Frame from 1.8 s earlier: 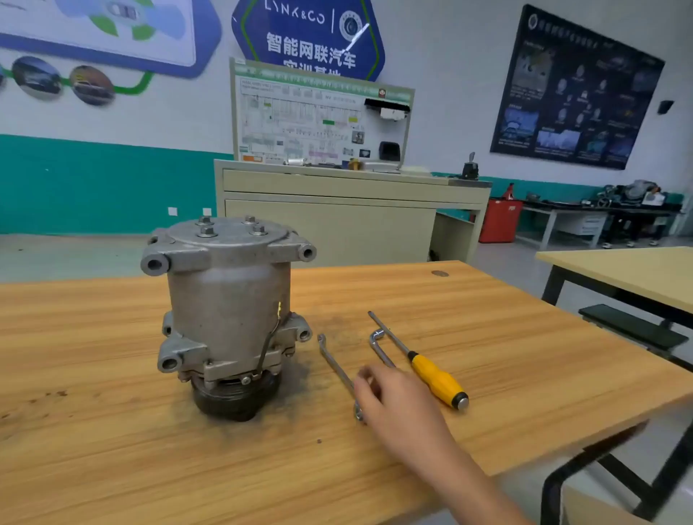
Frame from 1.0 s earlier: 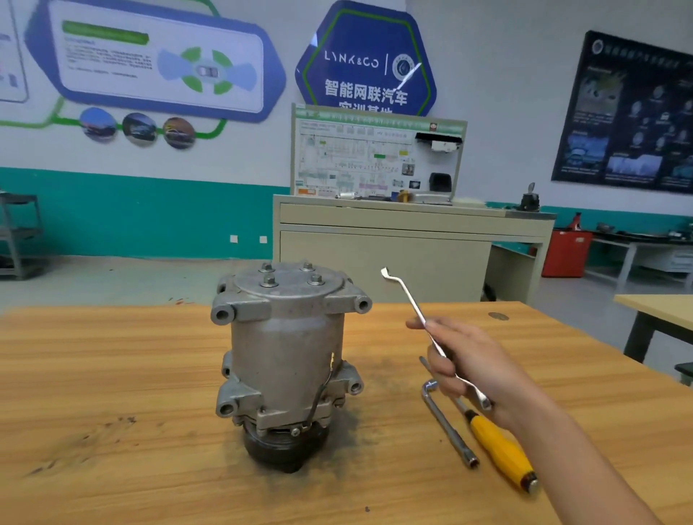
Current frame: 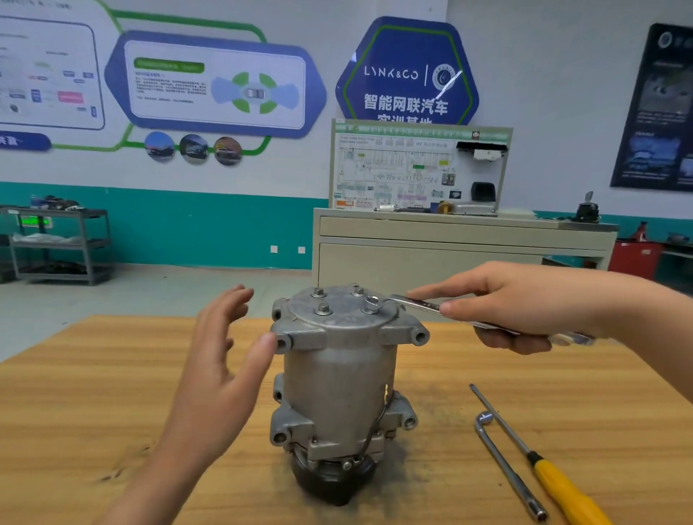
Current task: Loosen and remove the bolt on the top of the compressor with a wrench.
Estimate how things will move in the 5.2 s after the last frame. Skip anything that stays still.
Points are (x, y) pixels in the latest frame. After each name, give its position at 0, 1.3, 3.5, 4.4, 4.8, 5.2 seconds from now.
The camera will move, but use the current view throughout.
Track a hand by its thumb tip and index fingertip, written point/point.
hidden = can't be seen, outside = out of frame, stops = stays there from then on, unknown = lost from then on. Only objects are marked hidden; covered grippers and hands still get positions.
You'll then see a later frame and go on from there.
silver offset ring wrench: hidden (409, 296) (440, 340) (328, 316) (405, 279) (304, 294)

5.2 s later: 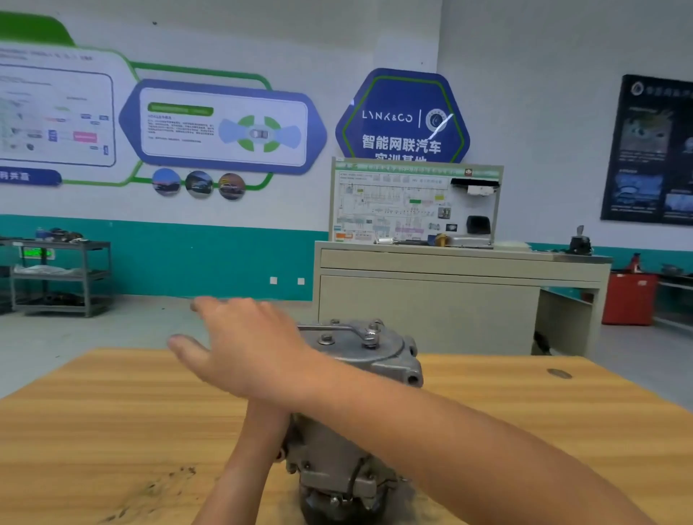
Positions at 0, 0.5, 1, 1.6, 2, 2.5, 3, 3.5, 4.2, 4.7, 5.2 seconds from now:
silver offset ring wrench: (316, 328) (436, 320) (306, 324) (370, 312) (344, 348) (378, 305) (393, 352) (359, 308) (432, 315) (275, 275) (409, 354)
right hand: (174, 329)/(197, 312) (502, 285)/(475, 291) (179, 340)/(200, 304) (341, 269)/(346, 273) (207, 418)/(211, 366) (368, 262)/(372, 271) (387, 390)/(376, 394) (338, 283)/(336, 293) (463, 297)/(479, 277) (283, 294)/(283, 299) (427, 349)/(393, 356)

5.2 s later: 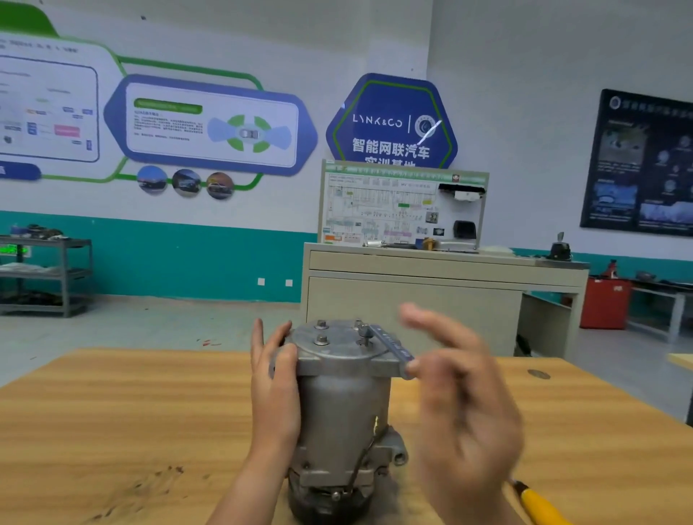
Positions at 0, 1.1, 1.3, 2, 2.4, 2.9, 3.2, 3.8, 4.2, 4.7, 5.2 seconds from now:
silver offset ring wrench: (396, 349) (427, 350) (431, 318) (352, 336) (423, 317) (409, 325) (387, 338) (389, 344) (390, 348) (418, 315) (421, 314)
steel hex bolt: (365, 336) (376, 330) (370, 336) (359, 330) (368, 335) (365, 331) (359, 324) (369, 339) (376, 350) (366, 335) (367, 335)
left hand: (290, 338)/(289, 314) (299, 341)/(301, 324) (301, 340)/(301, 324) (278, 326)/(313, 320) (284, 343)/(295, 323) (286, 341)/(298, 334) (295, 340)/(312, 322) (288, 345)/(300, 325) (294, 330)/(309, 317) (281, 341)/(294, 322) (314, 336)/(318, 310)
right hand: (413, 343)/(382, 351) (464, 338)/(449, 372) (467, 296)/(458, 308) (283, 370)/(286, 387) (451, 305)/(446, 303) (235, 301)/(232, 310) (413, 370)/(386, 368) (272, 283)/(275, 300) (393, 360)/(381, 402) (449, 296)/(437, 296) (456, 317)/(454, 304)

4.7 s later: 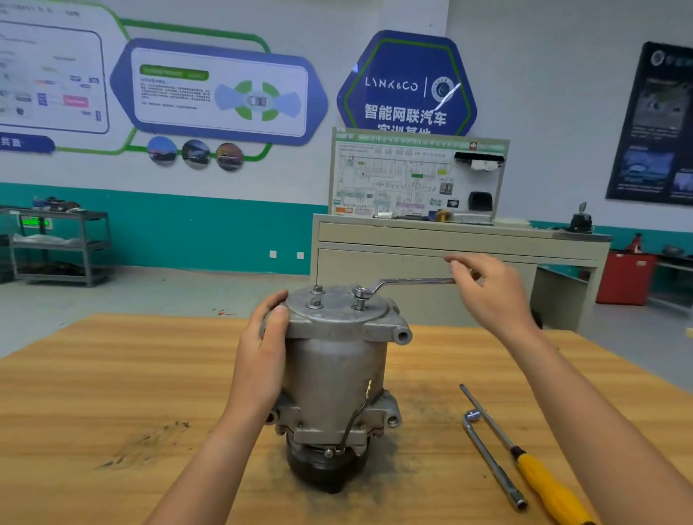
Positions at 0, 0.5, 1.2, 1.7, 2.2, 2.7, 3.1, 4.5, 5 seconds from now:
silver offset ring wrench: (419, 281) (421, 280) (431, 245) (419, 281) (425, 288) (420, 291) (402, 295) hidden (359, 307)
steel hex bolt: (361, 299) (361, 298) (357, 298) (149, 392) (162, 421) stops
left hand: (276, 305)/(289, 287) (307, 299)/(311, 273) (367, 279)/(366, 270) (156, 396)/(170, 387) (169, 421)/(186, 399) (291, 299)/(284, 276) (290, 296)/(290, 284) unknown
right hand: (452, 261)/(440, 262) (457, 283)/(456, 269) (459, 257)/(450, 241) (446, 297)/(439, 282) (449, 307)/(446, 295) (436, 293)/(419, 277) (432, 290)/(448, 304) (196, 316)/(186, 240) (324, 337)/(322, 298)

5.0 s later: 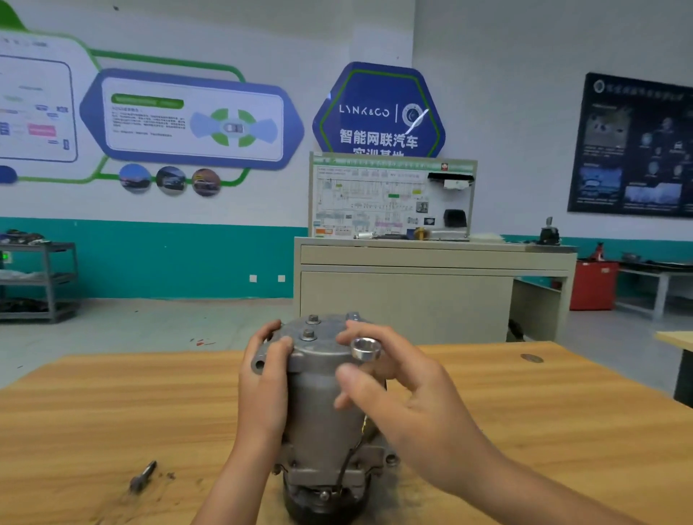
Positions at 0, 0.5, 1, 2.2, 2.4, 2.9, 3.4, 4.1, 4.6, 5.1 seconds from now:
silver offset ring wrench: (364, 344) (400, 298) (217, 288) (316, 309) (343, 315) (376, 292) (332, 311) (390, 304) (413, 301) (227, 315)
left hand: (288, 332)/(287, 312) (288, 336)/(284, 317) (284, 337)/(285, 316) (282, 332)/(279, 311) (287, 321)/(290, 301) (289, 340)/(284, 320) (266, 317)/(288, 296) (290, 338)/(284, 318) (294, 338)/(285, 318) (292, 332)/(286, 319)
right hand: (332, 378)/(325, 336) (439, 279)/(431, 292) (206, 324)/(237, 324) (166, 350)/(185, 266) (247, 428)/(258, 332) (377, 260)/(384, 267) (200, 338)/(206, 352) (227, 293)/(251, 263) (462, 274)/(443, 285) (178, 342)/(197, 305)

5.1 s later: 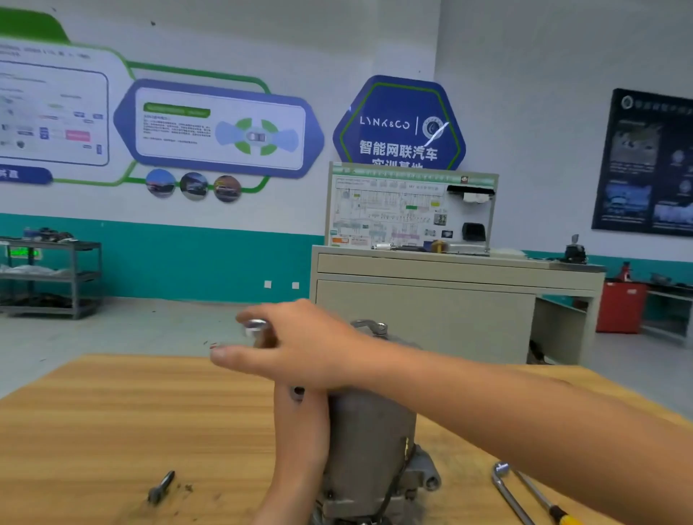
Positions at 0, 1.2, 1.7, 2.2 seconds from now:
silver offset ring wrench: (260, 327) (453, 326) (257, 285) (447, 317)
right hand: (212, 354)/(229, 314) (492, 309)/(483, 301) (247, 306)/(255, 273) (508, 286)/(485, 301)

